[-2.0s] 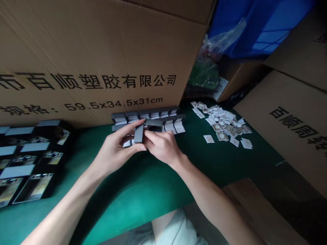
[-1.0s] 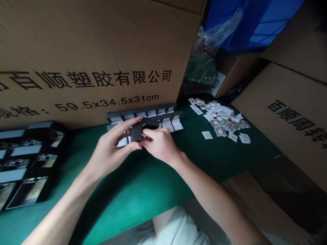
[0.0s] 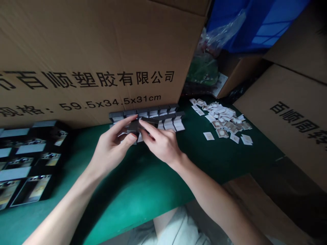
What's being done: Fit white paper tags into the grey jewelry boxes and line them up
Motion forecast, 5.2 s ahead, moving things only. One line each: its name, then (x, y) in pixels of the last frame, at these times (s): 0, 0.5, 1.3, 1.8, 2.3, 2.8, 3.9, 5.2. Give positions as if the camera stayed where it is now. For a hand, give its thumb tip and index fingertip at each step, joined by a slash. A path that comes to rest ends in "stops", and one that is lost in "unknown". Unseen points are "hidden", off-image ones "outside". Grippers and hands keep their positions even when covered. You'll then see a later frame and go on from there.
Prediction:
grey hinged jewelry box: (137, 127) (135, 130) (135, 145) (134, 157) (139, 137) stops
left hand: (139, 134)/(135, 117) (130, 127)/(133, 119) (127, 131)/(127, 127) (121, 134)/(134, 140) unknown
right hand: (143, 130)/(138, 123) (145, 130)/(141, 133) (134, 150)/(129, 129) (130, 164)/(130, 143) (131, 137)/(138, 125) (141, 132)/(139, 126) (148, 132)/(136, 123) (145, 134)/(136, 124)

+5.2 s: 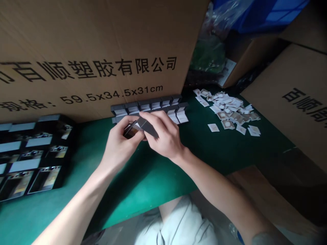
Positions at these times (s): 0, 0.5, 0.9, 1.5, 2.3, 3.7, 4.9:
left hand: (145, 130)/(144, 125) (143, 133)/(144, 125) (142, 130)/(144, 122) (134, 129)/(140, 119) (133, 127)/(136, 114) (132, 127)/(140, 120) (130, 128)/(138, 119)
right hand: (147, 126)/(136, 115) (146, 125)/(135, 116) (149, 123)/(137, 113) (151, 121)/(140, 116) (150, 122)/(140, 108) (148, 124)/(141, 119) (150, 124)/(138, 120)

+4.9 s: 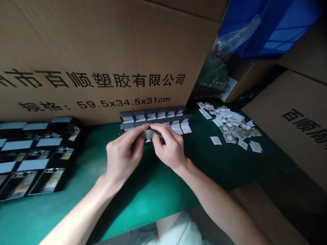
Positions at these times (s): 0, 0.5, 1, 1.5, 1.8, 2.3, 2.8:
grey hinged jewelry box: (148, 133) (148, 133) (148, 133) (149, 134) (149, 135) (148, 133) (134, 134)
left hand: (140, 135)/(148, 127) (140, 135)/(148, 124) (139, 135)/(146, 124) (140, 135)/(148, 127) (140, 135)/(148, 126) (149, 139)/(142, 117) (134, 123)/(133, 122)
right hand: (158, 133)/(148, 128) (157, 134)/(148, 124) (157, 132)/(146, 124) (157, 132)/(147, 127) (158, 132)/(147, 126) (157, 128)/(152, 122) (192, 154)/(187, 147)

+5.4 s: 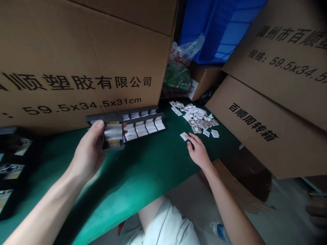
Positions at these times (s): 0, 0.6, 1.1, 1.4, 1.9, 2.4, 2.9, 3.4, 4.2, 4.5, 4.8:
grey hinged jewelry box: (113, 135) (111, 136) (104, 138) (100, 137) (94, 137) (98, 136) (107, 139) (108, 140) (109, 141) (108, 141) (108, 144)
white square paper tag: (184, 136) (183, 140) (135, 129) (119, 114) (132, 119) (125, 117) (106, 128) (108, 128) (107, 130) (107, 129) (109, 133)
left hand: (106, 120)/(117, 120) (106, 122)/(115, 125) (97, 122)/(108, 123) unknown
right hand: (189, 142)/(184, 137) (184, 145)/(182, 140) (147, 128)/(142, 121) (130, 114)/(128, 109) (134, 121)/(130, 118) (129, 124)/(129, 115) (121, 131)/(114, 131) (122, 131)/(112, 130) (120, 137)/(112, 129) (122, 135)/(114, 130) (126, 128)/(121, 128)

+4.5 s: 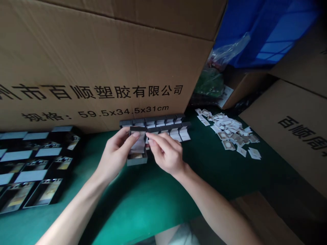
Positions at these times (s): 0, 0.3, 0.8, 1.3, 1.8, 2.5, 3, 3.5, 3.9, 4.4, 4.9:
grey hinged jewelry box: (137, 147) (137, 151) (131, 139) (139, 149) (143, 148) (147, 152) (146, 152) (147, 152) (148, 153) (155, 143) (146, 137)
white square paper tag: (139, 137) (140, 140) (130, 129) (139, 137) (143, 136) (149, 141) (149, 141) hidden hidden hidden (148, 128)
left hand: (142, 134)/(139, 135) (145, 137)/(139, 138) (134, 130)/(132, 126) (146, 140)/(137, 131) (147, 138)/(142, 126) (142, 142)/(147, 129) (143, 140)/(144, 132) (146, 140)/(142, 130) (148, 141)/(144, 134) (153, 149)/(151, 130) (148, 143)/(141, 125)
right hand: (151, 143)/(145, 137) (155, 137)/(151, 136) (153, 137)/(161, 153) (155, 135)/(161, 151) (155, 135)/(152, 139) (147, 143)/(144, 132) (145, 144)/(143, 132) (146, 141)/(144, 132) (148, 138)/(146, 134) (157, 130)/(154, 123) (158, 131)/(160, 110)

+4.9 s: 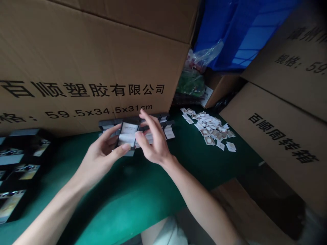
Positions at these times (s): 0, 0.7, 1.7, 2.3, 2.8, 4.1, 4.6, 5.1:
grey hinged jewelry box: (127, 138) (119, 132) (120, 133) (122, 136) (124, 135) (119, 139) (120, 136) (120, 134)
white square paper tag: (129, 129) (120, 123) (122, 124) (124, 126) (126, 127) hidden hidden (121, 126)
white ridged box insert: hidden hidden (190, 155) (173, 169) (168, 166) (118, 143) (116, 140) (117, 138)
left hand: (129, 144)/(122, 126) (115, 131)/(112, 121) (117, 134)/(114, 120) (125, 139)/(119, 119) (124, 140)/(117, 118) (110, 133)/(113, 118) unknown
right hand: (139, 131)/(140, 111) (223, 160)/(219, 158) (196, 159)/(193, 152) (182, 163)/(179, 158) (170, 171)/(166, 160) (123, 149)/(112, 136) (124, 146)/(118, 140) (124, 144)/(118, 138)

